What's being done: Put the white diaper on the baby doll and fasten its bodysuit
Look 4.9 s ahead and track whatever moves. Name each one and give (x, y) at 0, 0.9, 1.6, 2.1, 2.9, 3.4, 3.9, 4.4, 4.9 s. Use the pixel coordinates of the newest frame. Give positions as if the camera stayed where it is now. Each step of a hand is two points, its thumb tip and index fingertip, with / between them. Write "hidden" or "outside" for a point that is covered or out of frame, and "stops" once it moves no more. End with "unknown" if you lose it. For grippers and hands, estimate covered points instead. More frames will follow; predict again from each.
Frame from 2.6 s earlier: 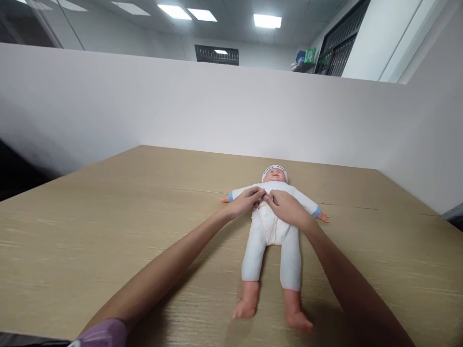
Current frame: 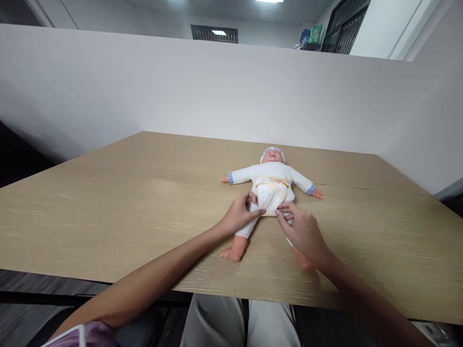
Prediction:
baby doll in white outfit: (272, 182) (272, 182) (272, 182) (272, 182) (272, 182) (272, 182) (273, 188) (277, 186) outside
white diaper: (272, 196) (273, 197) (272, 198) (273, 198) (272, 199) (273, 198) (274, 202) (280, 200) outside
left hand: (266, 211)/(255, 205) (268, 209)/(265, 206) (267, 205)/(263, 205) (269, 206)/(265, 206) (268, 207)/(268, 208) (262, 200)/(257, 201) (250, 180)/(246, 171) (254, 180)/(246, 176) outside
right hand: (278, 212)/(278, 213) (274, 218)/(276, 215) (281, 208)/(289, 207) (277, 211)/(279, 214) (277, 209)/(276, 211) (288, 204)/(289, 211) (295, 185)/(299, 178) (297, 183)/(298, 184) (334, 310)/(316, 280)

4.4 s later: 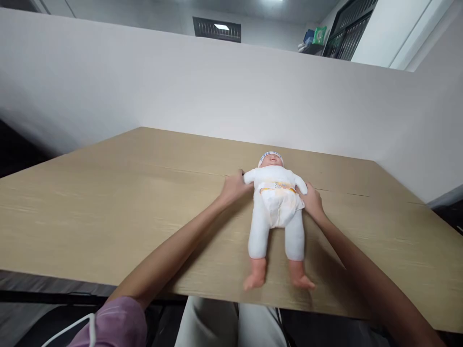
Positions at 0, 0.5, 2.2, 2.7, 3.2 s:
baby doll in white outfit: (276, 191) outside outside outside outside
white diaper: (279, 204) outside outside outside outside
left hand: (254, 183)/(246, 180) outside outside outside outside
right hand: (296, 188)/(297, 189) (329, 318)/(313, 288) unknown

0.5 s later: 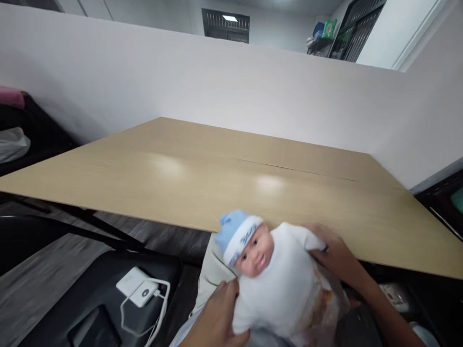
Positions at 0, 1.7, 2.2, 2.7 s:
baby doll in white outfit: (289, 289) (266, 309) (268, 310) (265, 315)
white diaper: (324, 308) (287, 337) stops
left hand: (239, 325)/(246, 294) (284, 330)/(290, 317) (284, 328)/(289, 315) (271, 318)/(282, 302)

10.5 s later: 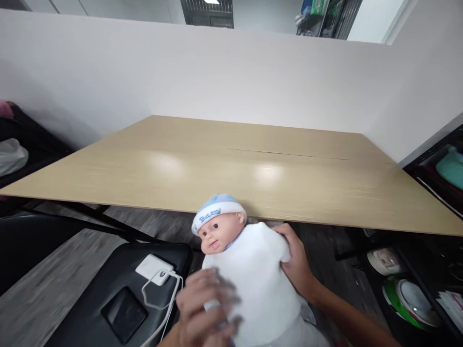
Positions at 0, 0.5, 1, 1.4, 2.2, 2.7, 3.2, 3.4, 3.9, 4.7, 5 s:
baby doll in white outfit: (253, 284) (276, 235) (273, 222) (273, 190) (266, 149) stops
white diaper: hidden hidden hidden (271, 251) (271, 251) (271, 251) (271, 251) (271, 251) (271, 251) (271, 251) (270, 261)
left hand: (237, 305)/(242, 281) (242, 215)/(242, 198) (242, 204)/(241, 190) (244, 184)/(235, 180) (239, 148)/(234, 144) (237, 149)/(232, 144) (232, 149)/(232, 145) (232, 148)/(231, 147) (231, 149)/(231, 148) (259, 245)/(258, 244) (260, 238)/(258, 245)
right hand: (275, 253)/(271, 236) (307, 209)/(303, 200) (312, 210)/(312, 203) (300, 186)/(303, 183) (293, 153)/(297, 149) (298, 155)/(299, 147) (302, 157)/(305, 152) (303, 155)/(304, 154) (305, 157)/(302, 154) (293, 236)/(285, 234) (283, 245)/(283, 244)

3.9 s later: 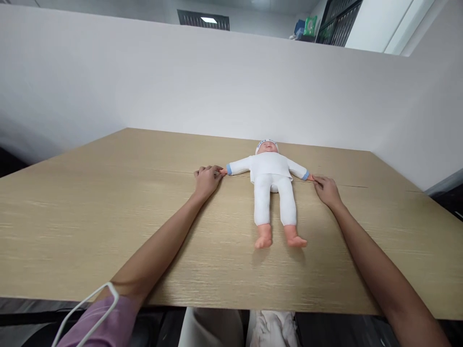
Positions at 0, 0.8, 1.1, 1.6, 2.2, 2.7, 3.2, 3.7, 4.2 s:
white diaper: (273, 330) (273, 330) outside outside (277, 336) (278, 331) (275, 312) (279, 308) (276, 295)
left hand: (222, 174)/(222, 171) outside (263, 326)/(258, 329) outside outside/(270, 324) outside/(279, 326) outside (256, 226)/(284, 207) (287, 230)/(296, 228)
right hand: (315, 182)/(310, 177) outside (299, 333)/(296, 320) outside outside/(290, 332) (296, 339)/(297, 309) (265, 293)/(260, 260) (265, 295)/(260, 263) (267, 301)/(262, 263)

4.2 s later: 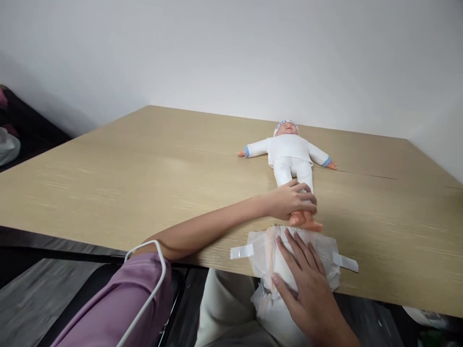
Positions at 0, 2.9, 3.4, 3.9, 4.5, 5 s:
baby doll in white outfit: (291, 160) (295, 138) (290, 150) (286, 155) (289, 152) (289, 152)
white diaper: (288, 270) (288, 185) (288, 185) (288, 185) (288, 187) (290, 175)
left hand: (303, 214)/(312, 214) (321, 166)/(332, 154) (271, 189)/(282, 179) (258, 196)/(275, 195) (274, 209)/(272, 196) (275, 172)/(277, 172)
right hand: (279, 274)/(276, 241) (314, 169)/(325, 154) (325, 190)/(309, 187) (316, 202)/(304, 200) (309, 209)/(304, 197) (308, 181)/(301, 182)

